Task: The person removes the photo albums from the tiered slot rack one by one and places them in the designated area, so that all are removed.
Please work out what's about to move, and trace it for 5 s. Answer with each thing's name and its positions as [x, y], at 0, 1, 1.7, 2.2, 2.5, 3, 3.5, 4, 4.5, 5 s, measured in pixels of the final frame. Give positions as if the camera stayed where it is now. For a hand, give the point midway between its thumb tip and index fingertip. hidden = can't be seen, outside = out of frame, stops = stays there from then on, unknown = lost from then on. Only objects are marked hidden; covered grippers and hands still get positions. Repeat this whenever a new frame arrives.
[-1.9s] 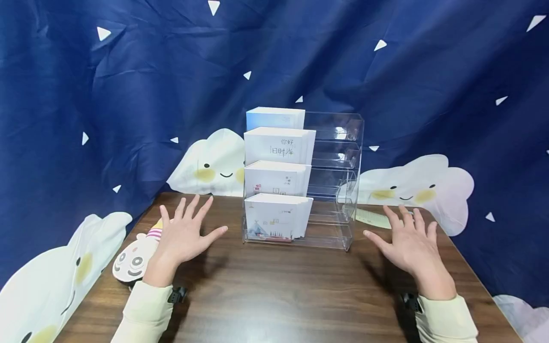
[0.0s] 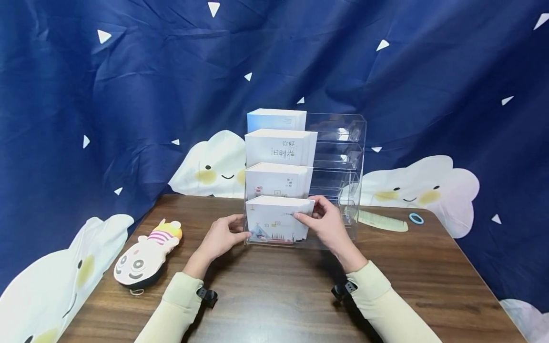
white photo album with blue tent illustration: [279, 221] [284, 219] [294, 215] [313, 215] [330, 218] [369, 225] [407, 241] [419, 259] [419, 267] [419, 269]
right hand: [307, 209] [310, 204] [322, 200] [341, 199] [360, 201] [406, 213] [446, 230] [457, 244] [458, 251] [458, 252]

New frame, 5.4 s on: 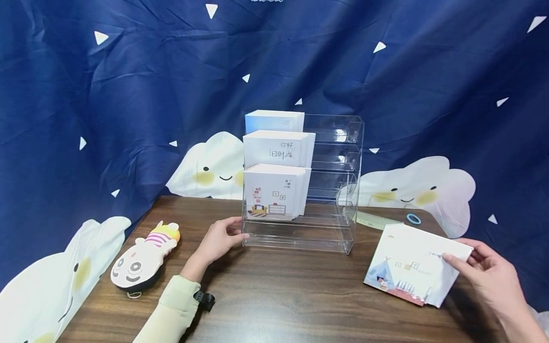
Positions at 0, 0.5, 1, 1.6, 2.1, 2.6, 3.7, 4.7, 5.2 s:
white photo album with blue tent illustration: [415, 267] [412, 264] [413, 261] [402, 259] [400, 261] [397, 263] [395, 259] stops
right hand: [454, 248] [451, 245] [449, 243] [438, 241] [430, 242] [422, 243] [420, 238] [422, 233] [403, 218]

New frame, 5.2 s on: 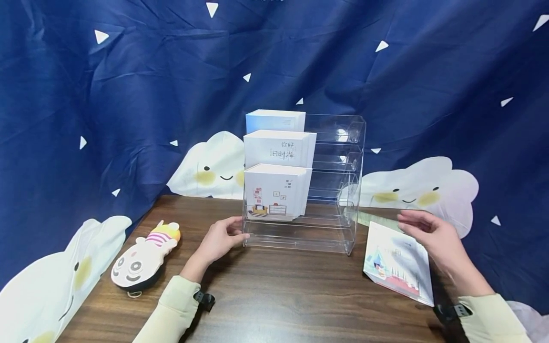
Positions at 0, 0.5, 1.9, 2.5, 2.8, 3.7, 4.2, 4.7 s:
white photo album with yellow armchair illustration: [276, 194] [276, 194] [276, 194] [275, 194] [277, 191] [285, 186] [290, 183] [292, 198]
right hand: [405, 219] [365, 198] [302, 178] [300, 176] [303, 174] [312, 169] [317, 167] [321, 180]

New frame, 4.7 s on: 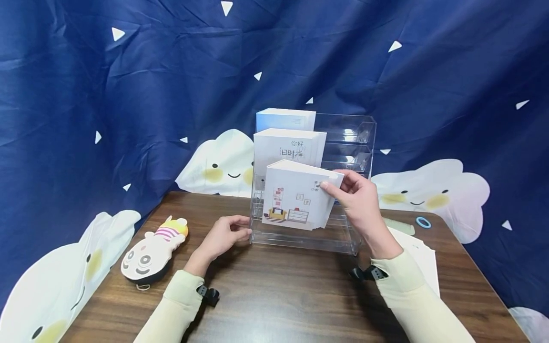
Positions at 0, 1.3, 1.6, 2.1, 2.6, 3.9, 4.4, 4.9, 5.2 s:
white photo album with yellow armchair illustration: [299, 197] [283, 263] [278, 278] [273, 291] [268, 295] [261, 292] stops
right hand: [330, 180] [312, 241] [307, 254] [303, 263] [297, 266] [292, 260] stops

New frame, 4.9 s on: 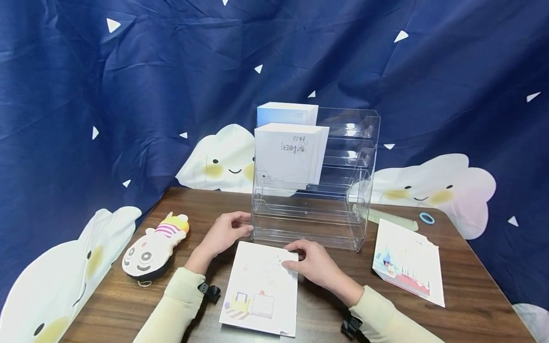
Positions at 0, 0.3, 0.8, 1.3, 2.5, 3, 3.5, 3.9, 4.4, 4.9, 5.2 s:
right hand: [290, 257] [290, 257] [290, 258] [290, 258] [298, 224] [311, 171] [331, 146] [324, 145] [318, 144] stops

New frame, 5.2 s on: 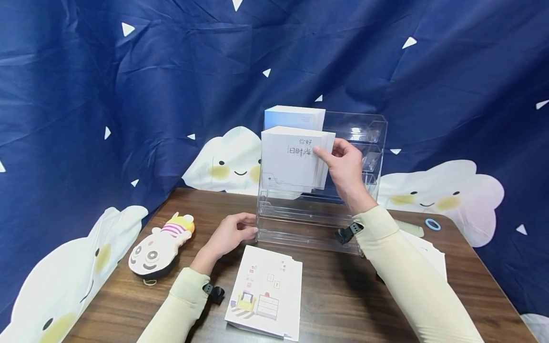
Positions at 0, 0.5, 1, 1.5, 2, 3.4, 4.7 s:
white photo album with black Chinese title: [297, 159] [295, 159] [294, 157] [293, 156] [295, 155] [311, 152] [336, 183]
right hand: [324, 146] [322, 143] [321, 141] [321, 141] [322, 138] [338, 132] [367, 166]

